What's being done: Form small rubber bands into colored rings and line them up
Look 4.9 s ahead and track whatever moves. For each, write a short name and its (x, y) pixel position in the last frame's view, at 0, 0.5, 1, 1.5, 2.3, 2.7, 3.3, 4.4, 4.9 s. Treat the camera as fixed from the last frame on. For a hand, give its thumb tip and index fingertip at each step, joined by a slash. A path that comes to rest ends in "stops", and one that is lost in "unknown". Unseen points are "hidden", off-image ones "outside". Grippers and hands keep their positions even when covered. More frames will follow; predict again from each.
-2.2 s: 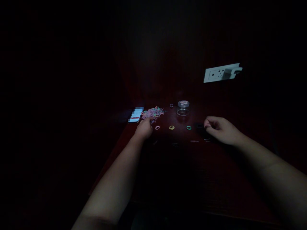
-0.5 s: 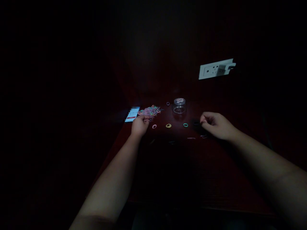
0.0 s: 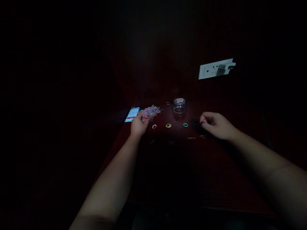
small pink rubber band: (146, 120) (150, 119) (174, 126) (186, 133) stops
left hand: (148, 120)/(148, 119) (151, 119)/(149, 119) (172, 126)/(170, 126) (182, 133)/(183, 132) (181, 134)/(183, 130) stops
right hand: (202, 125)/(204, 125) (201, 125)/(203, 125) (193, 130)/(192, 130) (188, 133)/(189, 135) stops

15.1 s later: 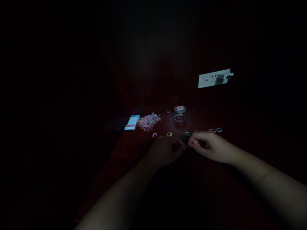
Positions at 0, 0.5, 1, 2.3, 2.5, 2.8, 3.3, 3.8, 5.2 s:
small pink rubber band: (187, 147) (187, 148) (188, 148) (188, 146) (187, 146) (188, 147) (189, 147) (188, 146) (193, 141)
right hand: (191, 146)/(190, 148) (190, 147)/(189, 149) (189, 147)/(189, 150) (191, 148)/(195, 151) (191, 149)/(196, 151) (189, 148)/(192, 148) (191, 146)/(192, 148) (191, 146)/(193, 148) (195, 141)/(197, 143)

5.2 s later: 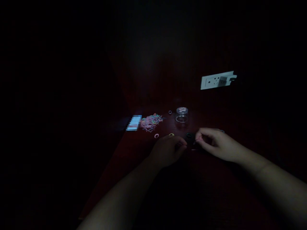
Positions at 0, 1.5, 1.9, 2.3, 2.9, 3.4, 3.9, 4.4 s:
small pink rubber band: (195, 142) (192, 144) (192, 147) (194, 149) stops
right hand: (197, 143)/(198, 144) (197, 147)/(199, 149) (197, 147)/(197, 151) (199, 149)/(198, 152) (199, 149)/(198, 153) (200, 148)/(198, 150) (197, 148)/(197, 152) (196, 147)/(197, 150)

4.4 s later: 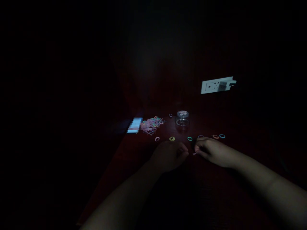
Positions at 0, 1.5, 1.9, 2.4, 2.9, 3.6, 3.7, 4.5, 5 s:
left hand: (187, 153)/(188, 153) (151, 135)/(153, 133) (151, 134)/(151, 135) (151, 131)/(150, 133) (150, 130)/(150, 132) (150, 132)/(150, 132) stops
right hand: (197, 151)/(198, 155) (199, 149)/(195, 152) (199, 149)/(195, 152) (198, 149)/(195, 152) (205, 137)/(202, 139) (211, 130)/(208, 132) (211, 130)/(208, 132) (209, 132)/(206, 134) (208, 133)/(205, 135)

